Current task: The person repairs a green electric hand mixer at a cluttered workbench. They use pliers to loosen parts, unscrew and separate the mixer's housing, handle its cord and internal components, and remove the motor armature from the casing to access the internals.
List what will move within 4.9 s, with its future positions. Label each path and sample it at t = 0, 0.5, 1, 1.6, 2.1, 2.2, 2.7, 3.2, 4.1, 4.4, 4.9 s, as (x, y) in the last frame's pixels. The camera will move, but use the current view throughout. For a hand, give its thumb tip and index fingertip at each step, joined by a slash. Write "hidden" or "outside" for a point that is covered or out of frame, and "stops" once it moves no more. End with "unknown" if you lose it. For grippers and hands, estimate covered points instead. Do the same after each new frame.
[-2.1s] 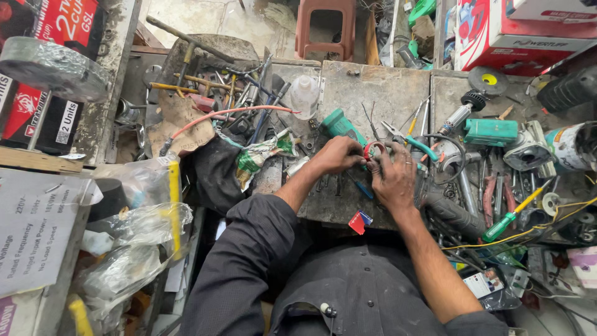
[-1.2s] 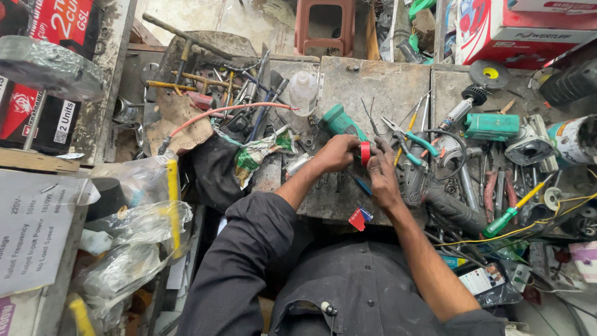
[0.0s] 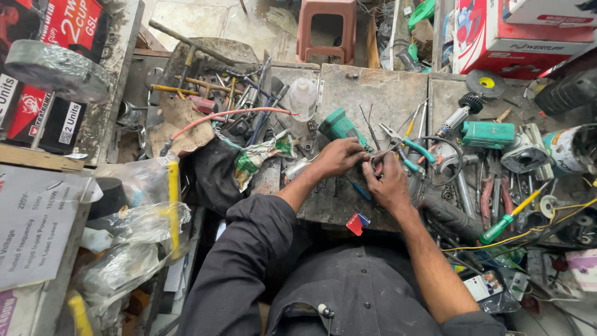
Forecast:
red electrical tape roll: (376, 156) (375, 162) (378, 158) (374, 162) (377, 163) (378, 163) (419, 167) (423, 165) (431, 162) stops
left hand: (366, 157)/(363, 157) (369, 160)/(363, 159) (371, 157)/(368, 157) (367, 156)/(365, 152) (375, 153)/(373, 153) (376, 152)/(373, 152) (371, 144)/(369, 142) (362, 149)/(362, 147) (357, 164)/(362, 160) (358, 164)/(363, 161) (357, 170)/(360, 164)
right hand: (366, 164)/(376, 158) (375, 159)/(373, 166) (371, 162)/(371, 158) (372, 158)/(369, 154) (380, 160)/(378, 164) (383, 158)/(380, 170) (428, 161)/(416, 162) (402, 144)/(427, 140) (379, 169)/(389, 159) (371, 176)/(375, 170) (378, 177)/(382, 170)

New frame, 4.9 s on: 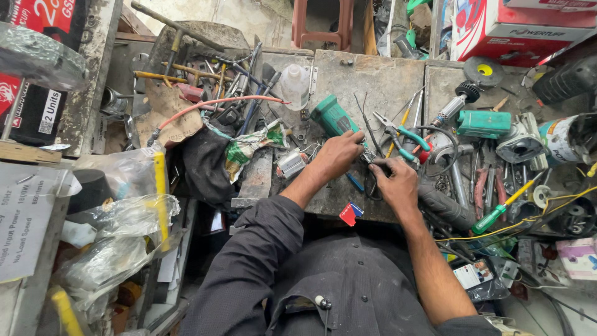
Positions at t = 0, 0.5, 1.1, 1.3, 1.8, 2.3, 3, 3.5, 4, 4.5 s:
teal-handled pliers: (400, 135) (400, 135) (400, 129) (406, 152) (377, 175) (377, 175) (380, 173) (378, 172) (377, 175) (377, 177)
left hand: (351, 160)/(355, 154) (365, 163)/(365, 161) (361, 140)/(359, 138) (364, 136)/(363, 138) (369, 143)/(367, 148) (373, 158)/(370, 154) (379, 172)/(359, 159) (375, 152)/(374, 150) (372, 158)/(372, 156) (371, 159)/(367, 158)
right hand: (373, 167)/(377, 160) (377, 166)/(377, 158) (396, 139)/(415, 126) (407, 146)/(401, 138) (375, 194)/(365, 176) (373, 193)/(369, 179) (379, 182)/(390, 165) (378, 188)/(370, 176) (374, 190)/(375, 174) (373, 189)/(384, 168)

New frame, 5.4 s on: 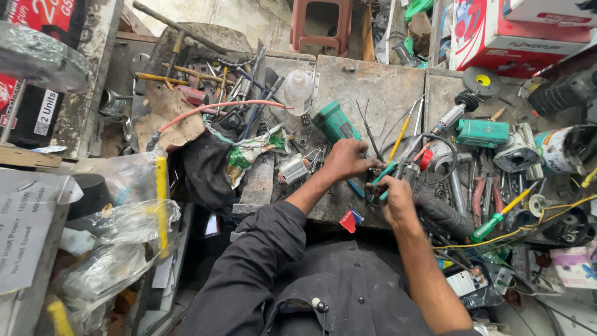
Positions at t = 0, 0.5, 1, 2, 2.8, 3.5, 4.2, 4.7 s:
teal-handled pliers: (382, 177) (440, 175) (444, 183) stops
left hand: (378, 164)/(355, 158) (367, 154)/(362, 156) (363, 162)/(367, 159) (363, 165)/(365, 159) (368, 160)/(363, 152) (369, 148)/(362, 141) (368, 155)/(370, 149) (373, 154)/(374, 155)
right hand: (382, 180)/(378, 171) (432, 177)/(456, 167) (376, 164)/(378, 159) (379, 176)/(388, 170) (383, 167)/(385, 164) (357, 173)/(357, 172) (350, 170)/(352, 169) (380, 159)/(379, 157)

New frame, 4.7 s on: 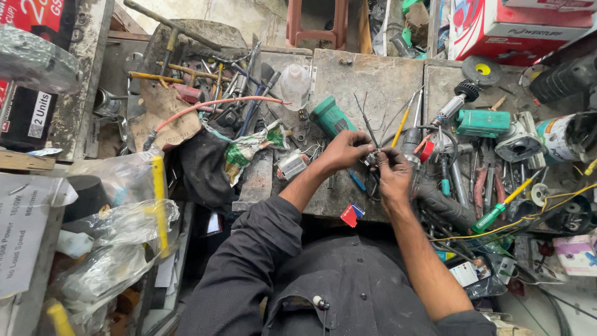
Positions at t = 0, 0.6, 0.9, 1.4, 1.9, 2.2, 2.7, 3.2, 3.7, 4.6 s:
green mixer housing with cord: (335, 119) (335, 119) (334, 120) (335, 119) (334, 119) (333, 119) (335, 119) (335, 119) (334, 119) (343, 110)
left hand: (373, 148)/(373, 149) (372, 148)/(372, 148) (373, 150)/(372, 145) (371, 148)/(370, 144) (373, 148)/(374, 143) (372, 150)/(372, 145) (369, 149)/(367, 147) (372, 150)/(372, 153) (370, 152)/(369, 148) (361, 139)/(362, 138)
right hand: (380, 153)/(379, 151) (380, 152)/(376, 148) (383, 150)/(379, 147) (377, 150)/(377, 144) (376, 153)/(376, 146) (376, 152)/(378, 147) (376, 152)/(379, 149) (375, 152)/(378, 152) (379, 150)/(382, 150) (367, 161)/(376, 151)

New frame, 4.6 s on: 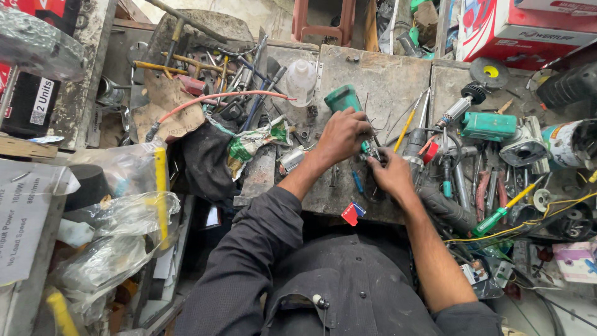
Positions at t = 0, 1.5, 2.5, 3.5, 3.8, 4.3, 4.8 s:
grey cordless drill: (414, 165) (414, 165) (414, 165) (414, 165) (414, 165) (414, 165) (410, 178)
left hand: (365, 138)/(366, 137) (373, 152)/(378, 144) (374, 147)/(375, 148) (377, 149)/(377, 147) (375, 145)/(375, 146) (371, 146)/(372, 149) (370, 144)/(370, 147)
right hand: (370, 160)/(378, 150) (381, 152)/(384, 151) (381, 153)/(391, 156) (382, 153)/(391, 152) (383, 151)/(391, 151) (428, 181)/(427, 167) (424, 201)/(431, 164)

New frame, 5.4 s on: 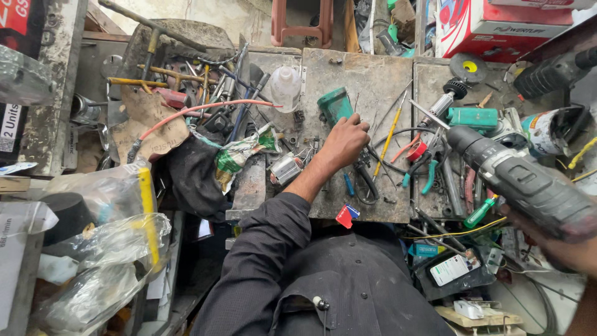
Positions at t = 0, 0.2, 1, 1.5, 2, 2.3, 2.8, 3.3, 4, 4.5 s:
grey cordless drill: (522, 181) (509, 181) (430, 159) (424, 152) (426, 148) (437, 140) (447, 118) (470, 115) (460, 122) (460, 113)
right hand: (496, 213)/(502, 182) (501, 218)/(490, 177) (471, 197)/(447, 152) (466, 197)/(445, 156) (473, 198)/(444, 156) (473, 183)/(444, 135) (464, 176)/(429, 140) (453, 169)/(447, 143) (440, 173)/(431, 115) (440, 170)/(434, 120)

